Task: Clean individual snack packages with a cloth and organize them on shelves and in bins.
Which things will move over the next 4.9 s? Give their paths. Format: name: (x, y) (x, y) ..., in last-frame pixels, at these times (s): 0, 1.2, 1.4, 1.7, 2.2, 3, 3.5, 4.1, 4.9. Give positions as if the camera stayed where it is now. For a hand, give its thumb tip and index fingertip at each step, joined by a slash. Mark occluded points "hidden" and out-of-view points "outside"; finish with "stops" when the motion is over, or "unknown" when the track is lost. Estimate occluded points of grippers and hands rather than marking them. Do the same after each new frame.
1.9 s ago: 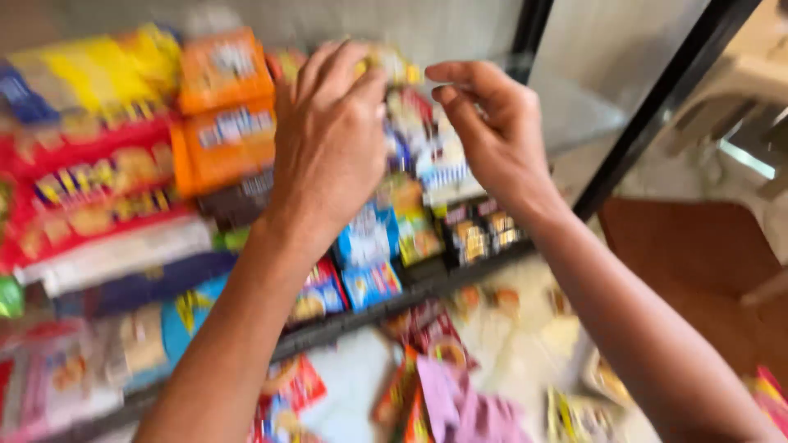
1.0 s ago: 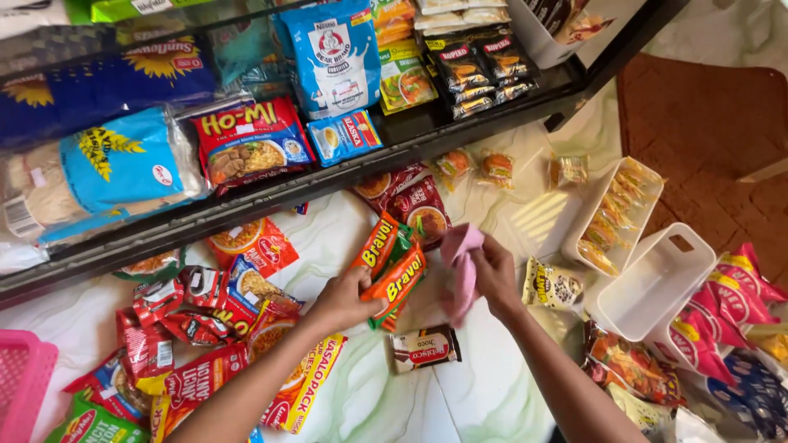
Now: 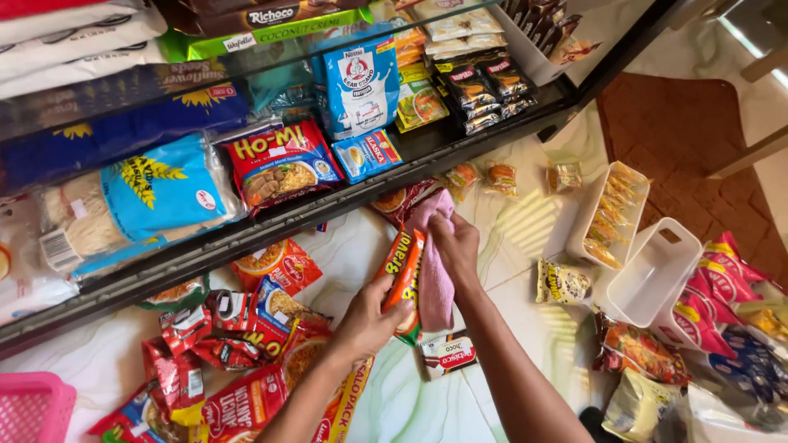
pink cloth: (433, 261) (479, 299) (479, 299) (479, 299) (479, 299) (479, 299) (479, 299) (479, 299) (444, 239)
orange and green Bravo biscuit packet: (403, 271) (409, 194) (523, 69) outside outside outside outside stops
orange and green Bravo biscuit packet: (404, 264) (404, 264) (404, 264) (404, 264) (404, 264) (404, 264) (404, 264) (404, 264) (443, 261)
left hand: (412, 305)/(409, 294) (430, 243)/(378, 194) (515, 148)/(510, 85) outside outside outside outside (418, 280)/(392, 264) (451, 274)/(446, 255)
right hand: (436, 216)/(429, 218) (454, 226)/(454, 178) (558, 122)/(580, 75) outside outside outside outside (461, 289)/(436, 244) (461, 262)/(446, 237)

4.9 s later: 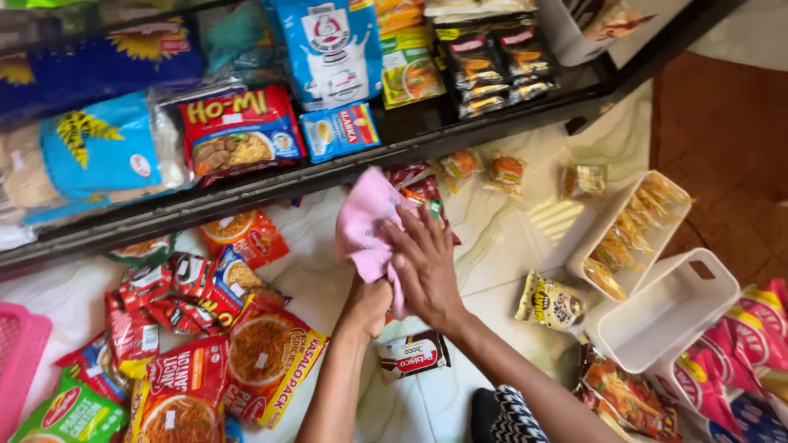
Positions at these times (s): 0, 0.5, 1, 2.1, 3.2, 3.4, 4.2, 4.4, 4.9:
pink cloth: (372, 228) (454, 258) (414, 280) hidden hidden hidden hidden hidden (444, 341)
orange and green Bravo biscuit packet: (404, 247) (424, 250) (381, 206) outside outside outside outside stops
left hand: (401, 261)/(405, 240) (437, 262)/(442, 244) (373, 217)/(371, 198) outside outside outside outside outside (392, 286)/(380, 281)
right hand: (400, 253)/(392, 223) (442, 203)/(438, 217) (412, 244)/(400, 244) outside outside outside outside outside (431, 304)/(417, 251)

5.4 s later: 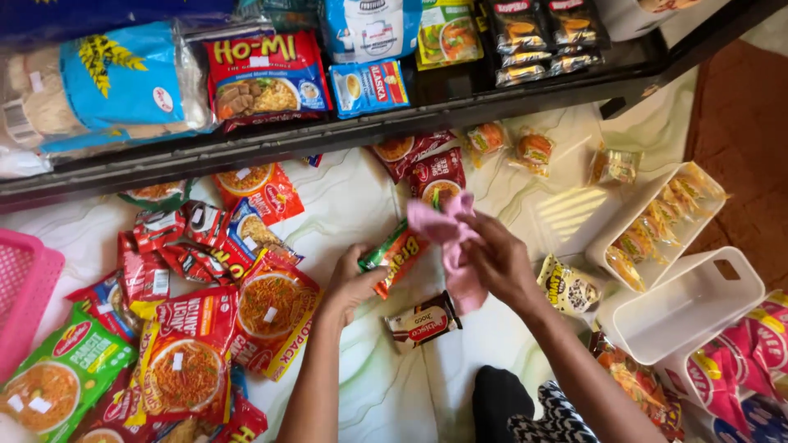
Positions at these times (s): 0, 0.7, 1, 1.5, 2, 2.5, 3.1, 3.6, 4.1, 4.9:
pink cloth: (453, 244) (375, 237) (423, 250) (359, 216) (383, 193) (386, 202) stops
orange and green Bravo biscuit packet: (396, 256) (356, 260) (385, 238) (356, 223) (327, 209) (429, 167) outside outside outside outside
left hand: (389, 272)/(381, 248) (347, 240)/(368, 245) (346, 231)/(349, 230) (358, 262)/(357, 246) (328, 238)/(320, 209) (429, 216)/(427, 184) outside outside outside outside
right hand: (462, 252)/(454, 217) (383, 271)/(374, 230) (416, 238)/(411, 214) (361, 268)/(362, 235) (385, 224)/(389, 196) (456, 208)/(446, 172) outside outside outside outside

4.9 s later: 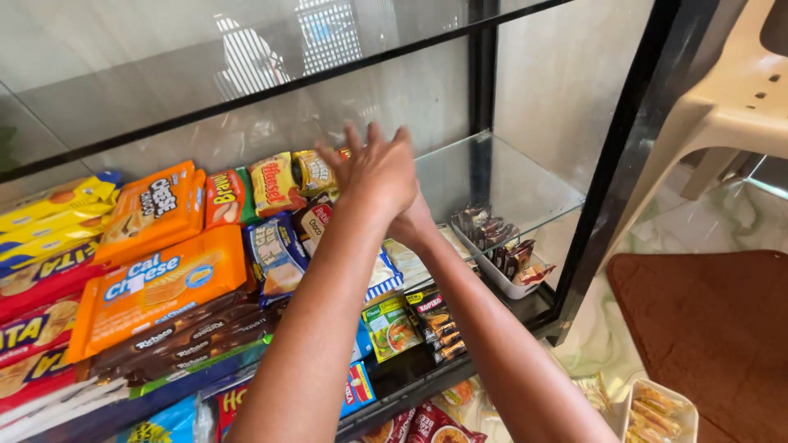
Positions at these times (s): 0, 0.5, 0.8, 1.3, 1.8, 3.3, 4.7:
left hand: (401, 174)/(403, 132) (356, 194)/(343, 176) (383, 209)/(369, 175) outside/(420, 442) outside outside outside
right hand: (363, 210)/(369, 169) (370, 189)/(368, 166) (392, 202)/(383, 169) outside outside outside outside

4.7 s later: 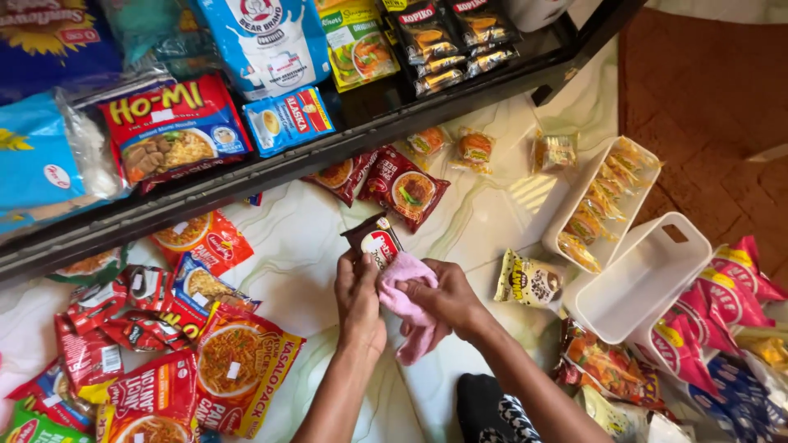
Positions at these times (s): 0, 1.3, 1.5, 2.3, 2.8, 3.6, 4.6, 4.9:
pink cloth: (410, 302) hidden hidden hidden (370, 275) stops
brown and white Rebisco Choco packet: (376, 244) outside outside outside outside hidden hidden hidden
left hand: (367, 255)/(369, 249) outside outside outside (277, 126)/(262, 22) (461, 297)/(478, 243) (557, 341)/(582, 303) (657, 433)/(660, 393)
right hand: (400, 282)/(400, 282) outside outside outside (286, 48)/outside (482, 251)/(475, 227) outside/(781, 353) outside

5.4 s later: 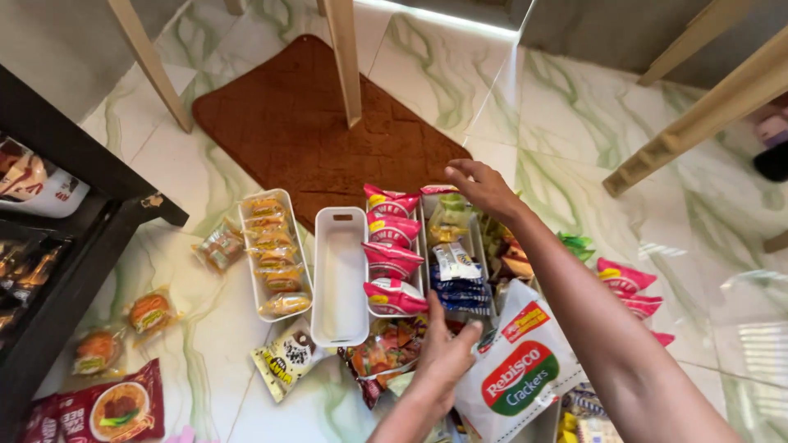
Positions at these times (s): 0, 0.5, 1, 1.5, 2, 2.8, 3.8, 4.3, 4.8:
white bin of blue and yellow snack packets: (456, 256) (467, 252) (369, 277) (206, 413) (198, 396) (209, 406) (210, 409) (208, 410) outside
white Presto snack packet: (454, 261) (466, 264) (349, 324) outside outside (317, 298) (260, 333) stops
yellow-green snack packets: (451, 214) (464, 213) (360, 213) (178, 375) (184, 361) (184, 361) (183, 380) (200, 376) (208, 397)
left hand: (477, 321)/(432, 292) (474, 278)/(431, 264) (336, 365)/(345, 319) outside outside/(171, 422) (132, 426)/(168, 392) outside/(151, 423) outside/(174, 420) outside
right hand: (450, 169)/(450, 167) (447, 183)/(463, 174) (316, 180)/(350, 163) (125, 361)/(161, 332) outside (316, 255)/(302, 247) (200, 415)/(156, 365) (215, 401)/(176, 375) (221, 415)/(198, 387)

